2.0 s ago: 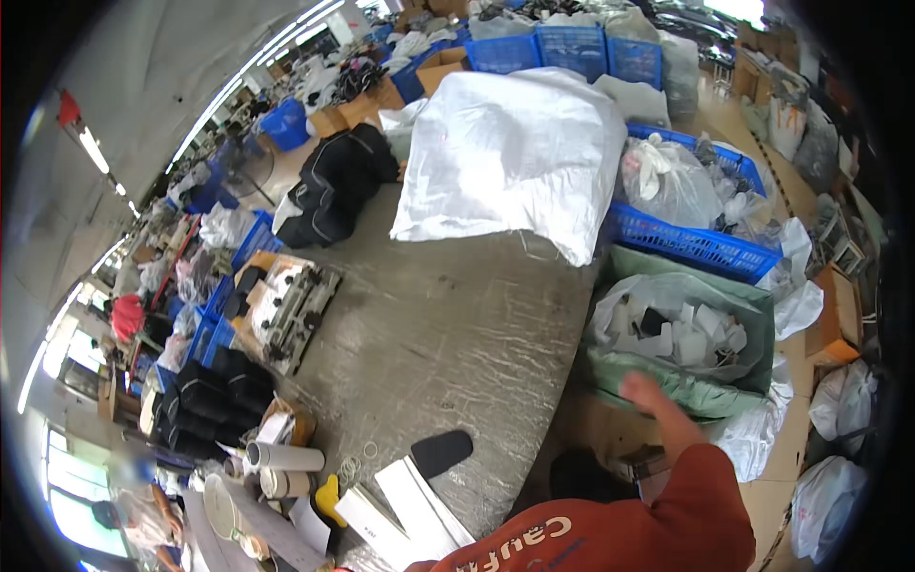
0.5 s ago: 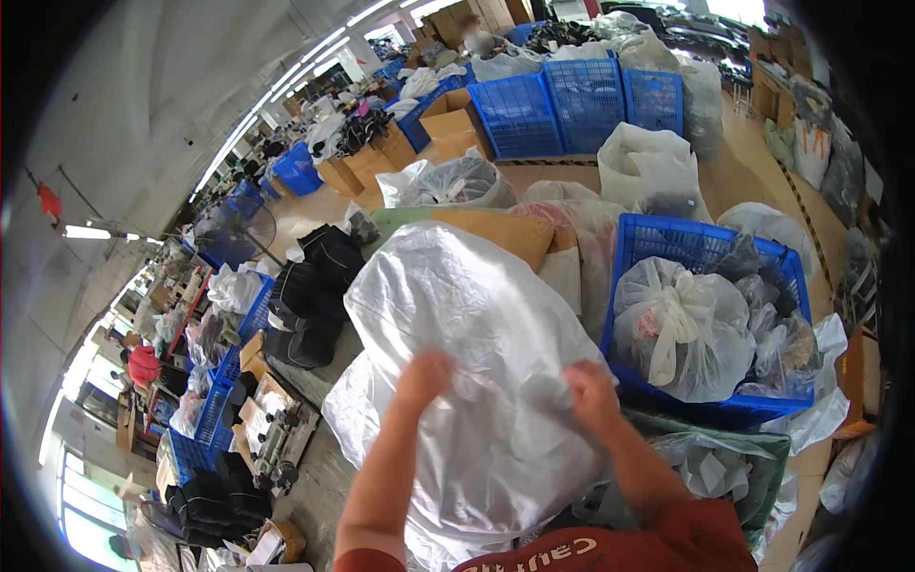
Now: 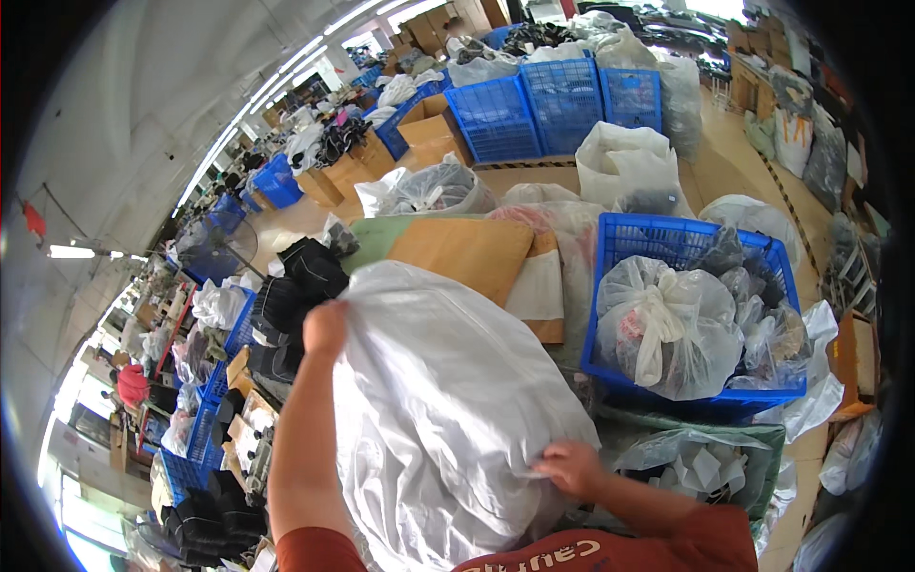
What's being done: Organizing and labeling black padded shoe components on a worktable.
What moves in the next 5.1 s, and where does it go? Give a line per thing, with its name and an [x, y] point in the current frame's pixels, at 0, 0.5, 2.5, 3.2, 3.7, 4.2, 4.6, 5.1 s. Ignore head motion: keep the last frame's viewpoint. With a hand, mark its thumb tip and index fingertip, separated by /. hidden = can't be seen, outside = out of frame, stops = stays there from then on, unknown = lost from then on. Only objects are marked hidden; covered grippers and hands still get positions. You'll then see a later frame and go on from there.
large white woven sack: [450, 408] [327, 308] [233, 323] [476, 374] [703, 498] [759, 513] [785, 461] [595, 398]
left hand: [343, 300]/[341, 309] [75, 192]/[85, 179] unknown
right hand: [545, 473]/[534, 463] [396, 38]/[399, 26] [321, 548]/[353, 357] [492, 517]/[486, 466] [748, 552]/[756, 506] [731, 537]/[755, 493] [735, 439]/[746, 402] [625, 375]/[634, 347]

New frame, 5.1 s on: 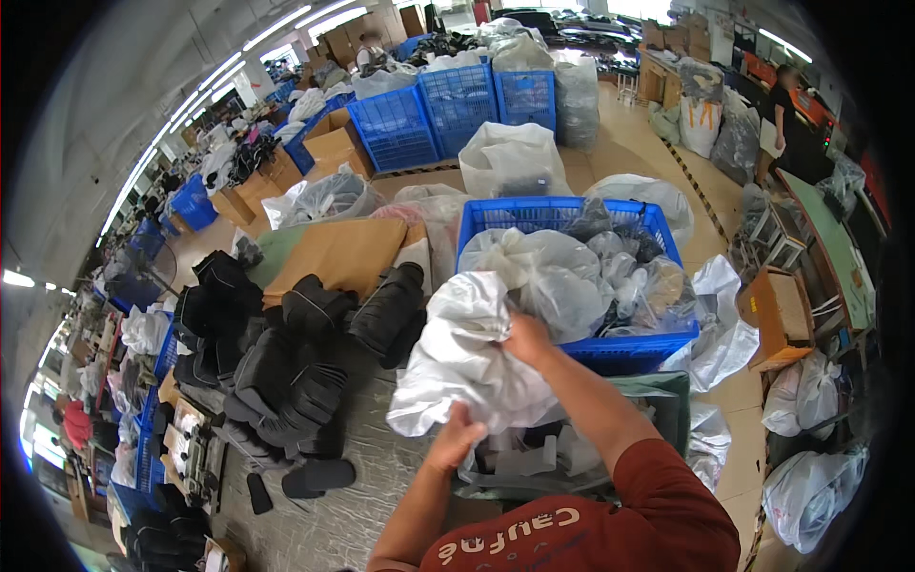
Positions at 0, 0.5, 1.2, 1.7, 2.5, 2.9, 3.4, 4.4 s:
large white woven sack: [465, 357] [494, 276] [499, 299] stops
bundle of black shoe pads: [265, 372] [265, 372] [265, 372] [265, 372] [302, 463] [371, 533] [391, 542] [370, 514]
thin white rubber band: hidden hidden hidden hidden [293, 465] [367, 541] [371, 558] [275, 554]
left hand: [484, 423]/[474, 395] [528, 323]/[523, 303] [499, 542]/[498, 537] [469, 569]/[466, 563] outside [365, 532]/[352, 533] [348, 546]/[341, 543] outside/[342, 562]
right hand: [497, 337]/[503, 312] [525, 297]/[509, 282] [532, 329]/[530, 305] [500, 356]/[504, 328] [357, 496]/[332, 479] [386, 535]/[350, 512] [400, 536]/[367, 520] [415, 528]/[370, 518]

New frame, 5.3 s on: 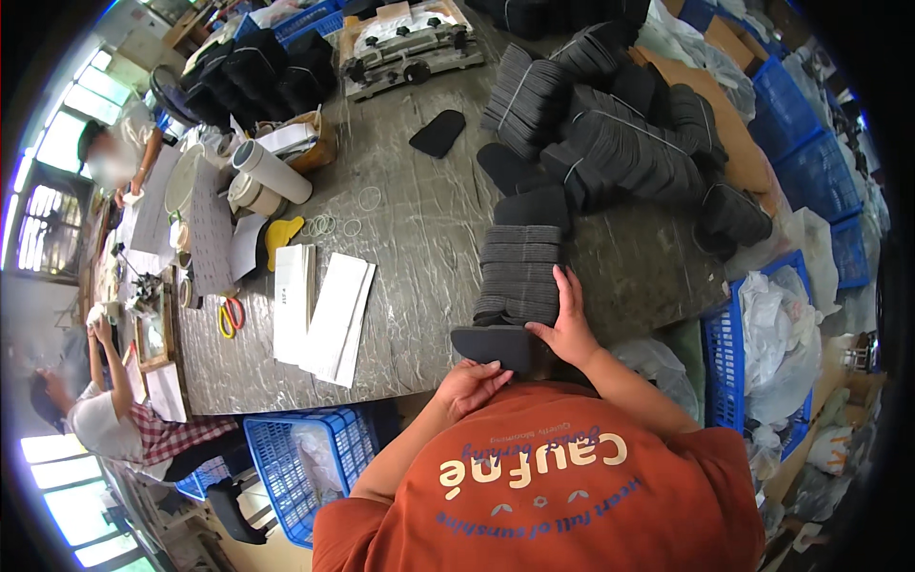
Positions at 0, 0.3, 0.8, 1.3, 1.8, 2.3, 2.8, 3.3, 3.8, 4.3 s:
bundle of black shoe pads: [519, 276] [524, 270] [525, 266] [526, 269] [520, 297] [566, 304] [625, 275] stops
single black shoe pad: [490, 346] [513, 355] [512, 341] [524, 373] [517, 347] hidden hidden hidden hidden hidden
left hand: [495, 365]/[496, 351] [521, 368]/[524, 354] [519, 354]/[519, 338] [516, 358]/[517, 357] [506, 251]/[516, 245] [533, 284]/[527, 267] [564, 325]/[568, 308] outside [290, 506]/[320, 468] [363, 331]/[330, 291]
right hand: [526, 327]/[557, 269] [534, 316]/[559, 260] [533, 318]/[558, 259] [542, 321]/[569, 262] [535, 340]/[573, 307] [616, 295]/[615, 294] [650, 248]/[682, 229] [532, 323]/[533, 293] [451, 350]/[439, 325] [383, 320]/[389, 307]

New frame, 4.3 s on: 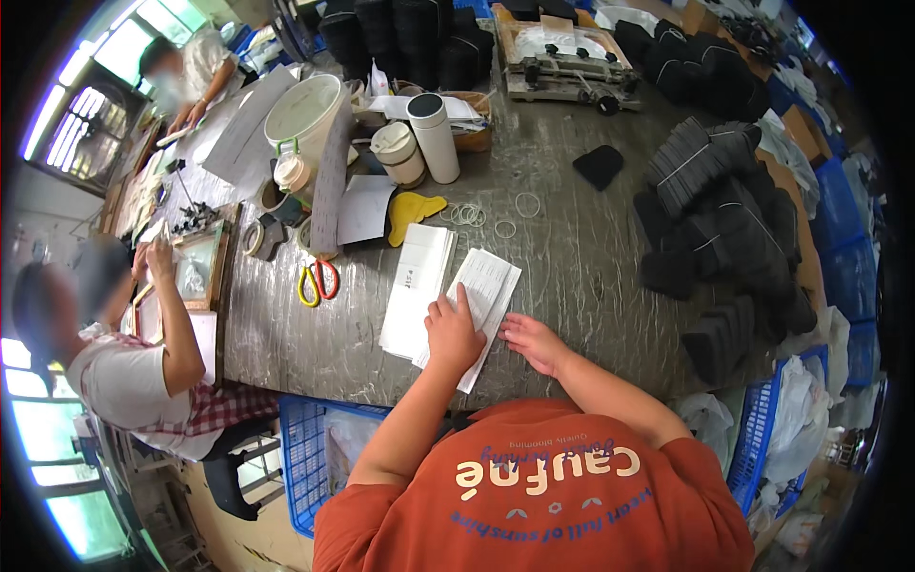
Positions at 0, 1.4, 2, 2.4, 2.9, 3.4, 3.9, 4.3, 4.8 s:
thin stack of white paper slips: [476, 312] [535, 325] [550, 325] [554, 321] [553, 310] [609, 281] [534, 337] [532, 343] [543, 351]
left hand: [477, 336]/[454, 287] [405, 285]/[397, 270] [475, 252]/[473, 249] [529, 254]/[533, 228] [537, 322]/[542, 312] [478, 286]/[478, 276] [520, 332]/[520, 334] [516, 340]/[518, 340] [527, 352]/[523, 350]
right hand: [504, 331]/[502, 317] [545, 315]/[535, 305] [565, 314]/[557, 302] [571, 316]/[560, 303] [563, 298]/[558, 287] [623, 279]/[621, 267] [551, 324]/[549, 306] [547, 332]/[546, 311] [557, 337]/[551, 320]

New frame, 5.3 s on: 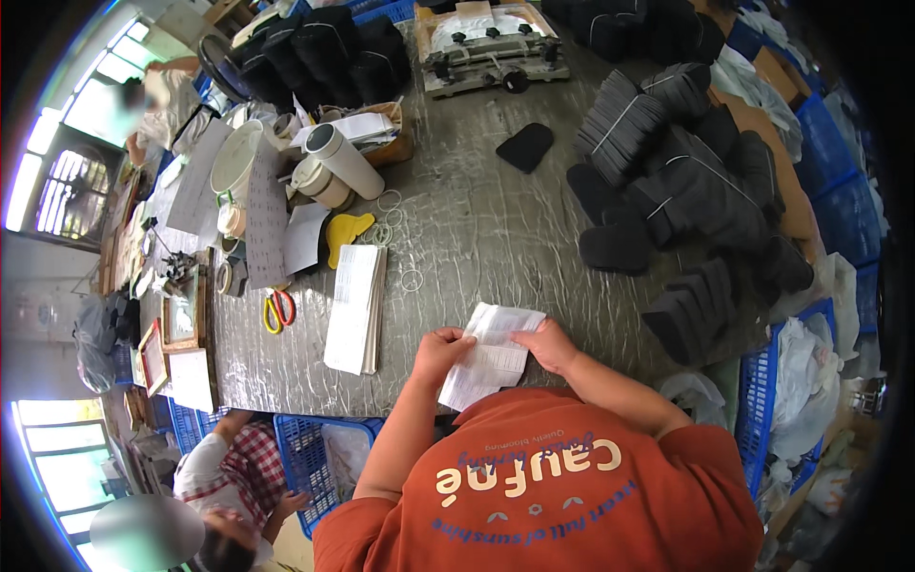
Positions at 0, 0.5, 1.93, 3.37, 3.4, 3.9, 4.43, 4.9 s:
left hand: [471, 340]/[472, 342] [478, 333]/[473, 336] [475, 325]/[473, 330] [437, 302]/[427, 292] [448, 309]/[441, 297] [447, 307]/[441, 299] [444, 302]/[437, 299] [480, 318]/[480, 320]

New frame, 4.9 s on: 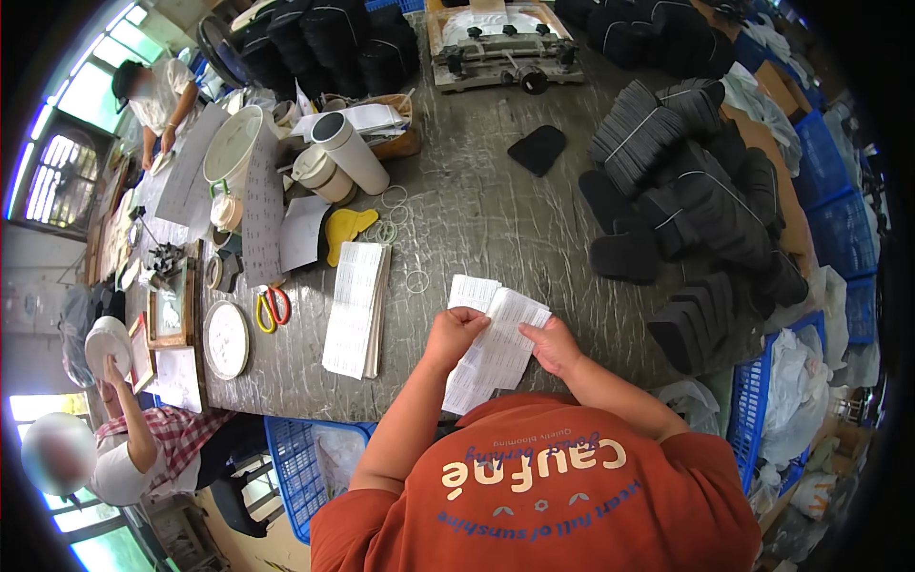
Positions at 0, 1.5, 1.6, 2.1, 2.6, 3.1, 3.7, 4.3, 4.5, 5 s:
left hand: [485, 322]/[484, 324] [481, 325]/[476, 314] [476, 323]/[471, 313] [478, 326]/[475, 315] [463, 312]/[458, 304] [464, 316]/[459, 313] [471, 320]/[469, 317] [473, 321]/[469, 313] [454, 310]/[448, 301] [479, 324]/[478, 324]

